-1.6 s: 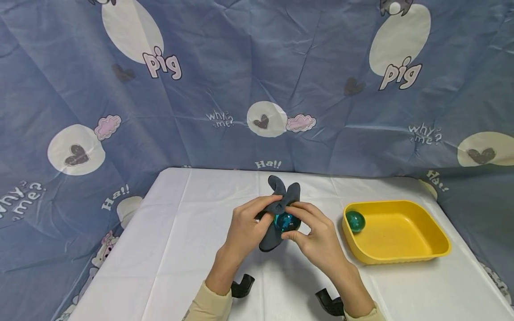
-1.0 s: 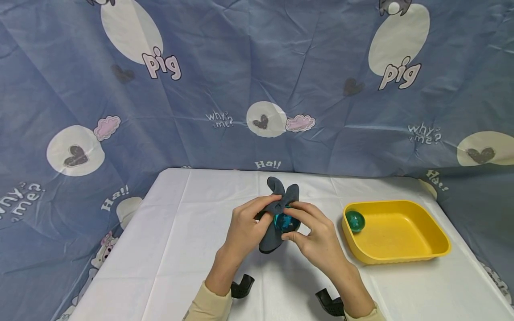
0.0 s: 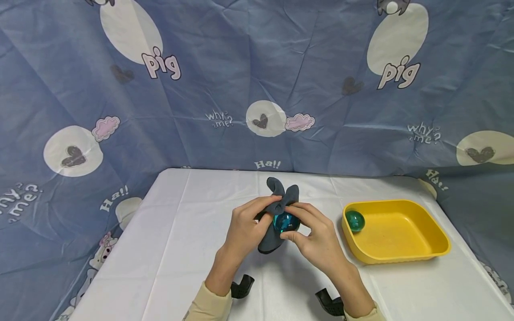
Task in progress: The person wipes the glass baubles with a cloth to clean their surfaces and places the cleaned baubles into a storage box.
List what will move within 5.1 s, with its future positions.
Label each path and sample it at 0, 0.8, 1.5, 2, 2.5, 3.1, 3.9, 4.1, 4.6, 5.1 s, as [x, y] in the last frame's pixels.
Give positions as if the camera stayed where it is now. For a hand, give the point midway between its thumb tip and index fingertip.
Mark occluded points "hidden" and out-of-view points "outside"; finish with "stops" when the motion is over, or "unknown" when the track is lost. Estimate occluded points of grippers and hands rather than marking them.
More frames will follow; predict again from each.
blue-green glass bauble: [287, 222] [285, 220] [285, 219] [285, 220] [286, 220] [298, 214] [309, 207] [314, 206] [329, 201] [336, 200]
right hand: [276, 222] [275, 220] [276, 217] [276, 218] [277, 218] [289, 211] [302, 206] [305, 204] [320, 198] [328, 196]

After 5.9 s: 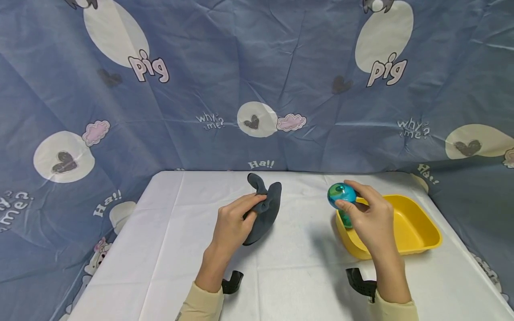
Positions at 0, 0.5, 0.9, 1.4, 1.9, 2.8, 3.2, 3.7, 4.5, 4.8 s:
dark gray cloth: [263, 211] [263, 211] [263, 212] [271, 218] [276, 222] [278, 229] [279, 233] stops
blue-green glass bauble: [341, 196] [348, 195] [353, 197] [359, 199] [359, 201] [359, 211] [358, 216] [361, 219] [357, 228] [357, 231]
left hand: [256, 201] [254, 201] [250, 200] [261, 208] [270, 214] [276, 221] [278, 225] [282, 231] [284, 234] [285, 236]
right hand: [333, 191] [340, 190] [345, 190] [351, 191] [350, 193] [348, 205] [347, 207] [349, 212] [346, 222] [346, 224]

